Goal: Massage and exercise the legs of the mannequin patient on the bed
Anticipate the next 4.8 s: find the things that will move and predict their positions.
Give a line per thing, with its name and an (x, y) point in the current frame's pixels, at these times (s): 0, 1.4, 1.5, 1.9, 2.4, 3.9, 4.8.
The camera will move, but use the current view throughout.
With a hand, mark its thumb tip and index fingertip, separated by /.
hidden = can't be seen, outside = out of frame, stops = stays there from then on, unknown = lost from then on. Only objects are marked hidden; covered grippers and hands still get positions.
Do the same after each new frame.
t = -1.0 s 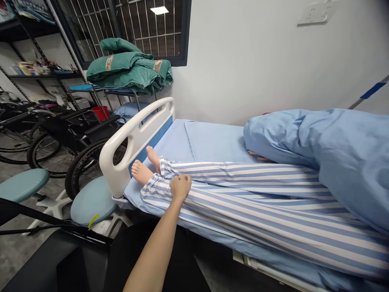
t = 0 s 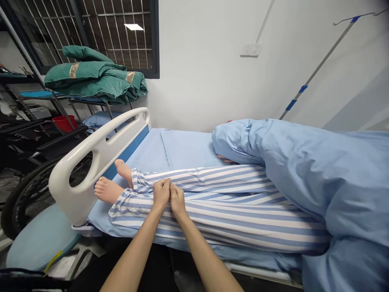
left hand: (168, 180)/(167, 191) (190, 188)/(188, 198) (190, 186)/(189, 197) (205, 190)/(203, 201) (215, 193)/(213, 205) (142, 178)/(143, 188) (166, 184)/(166, 193)
right hand: (171, 183)/(171, 194) (193, 188)/(193, 199) (197, 188)/(197, 200) (210, 191)/(209, 202) (222, 195)/(221, 206) (144, 184)/(143, 193) (167, 188)/(168, 198)

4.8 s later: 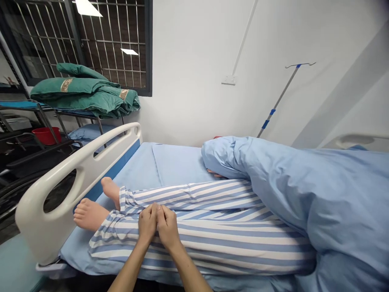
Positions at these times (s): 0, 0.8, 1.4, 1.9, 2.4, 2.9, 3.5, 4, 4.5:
mannequin leg in striped pajamas: (179, 239) (182, 241) (183, 240) (187, 240) (185, 242) (183, 239) (173, 239) (170, 240) (167, 241)
left hand: (157, 203)/(157, 214) (177, 204)/(178, 217) (193, 207)/(194, 219) (210, 205)/(212, 219) (203, 211)/(204, 224) (136, 209)/(135, 216) (136, 211)/(136, 213) unknown
right hand: (159, 209)/(159, 221) (185, 206)/(184, 219) (201, 210)/(200, 222) (218, 208)/(215, 220) (218, 213)/(216, 223) (215, 215)/(215, 225) (178, 209)/(183, 217) (123, 194)/(125, 195) (109, 202)/(110, 197)

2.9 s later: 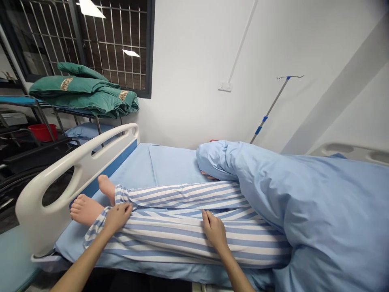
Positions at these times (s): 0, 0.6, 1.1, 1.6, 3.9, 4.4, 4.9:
mannequin leg in striped pajamas: (173, 234) (164, 234) (161, 235) (158, 235) (166, 234) stops
right hand: (204, 212)/(204, 222) (170, 206)/(175, 213) (119, 192)/(121, 192) (105, 198)/(107, 194) (102, 216)/(101, 214) (135, 196)/(134, 207) (153, 199)/(155, 211)

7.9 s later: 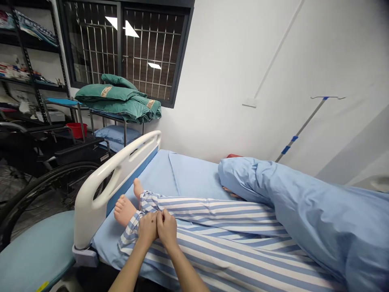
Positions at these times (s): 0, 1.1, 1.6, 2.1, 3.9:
mannequin leg in striped pajamas: (194, 255) (203, 255) stops

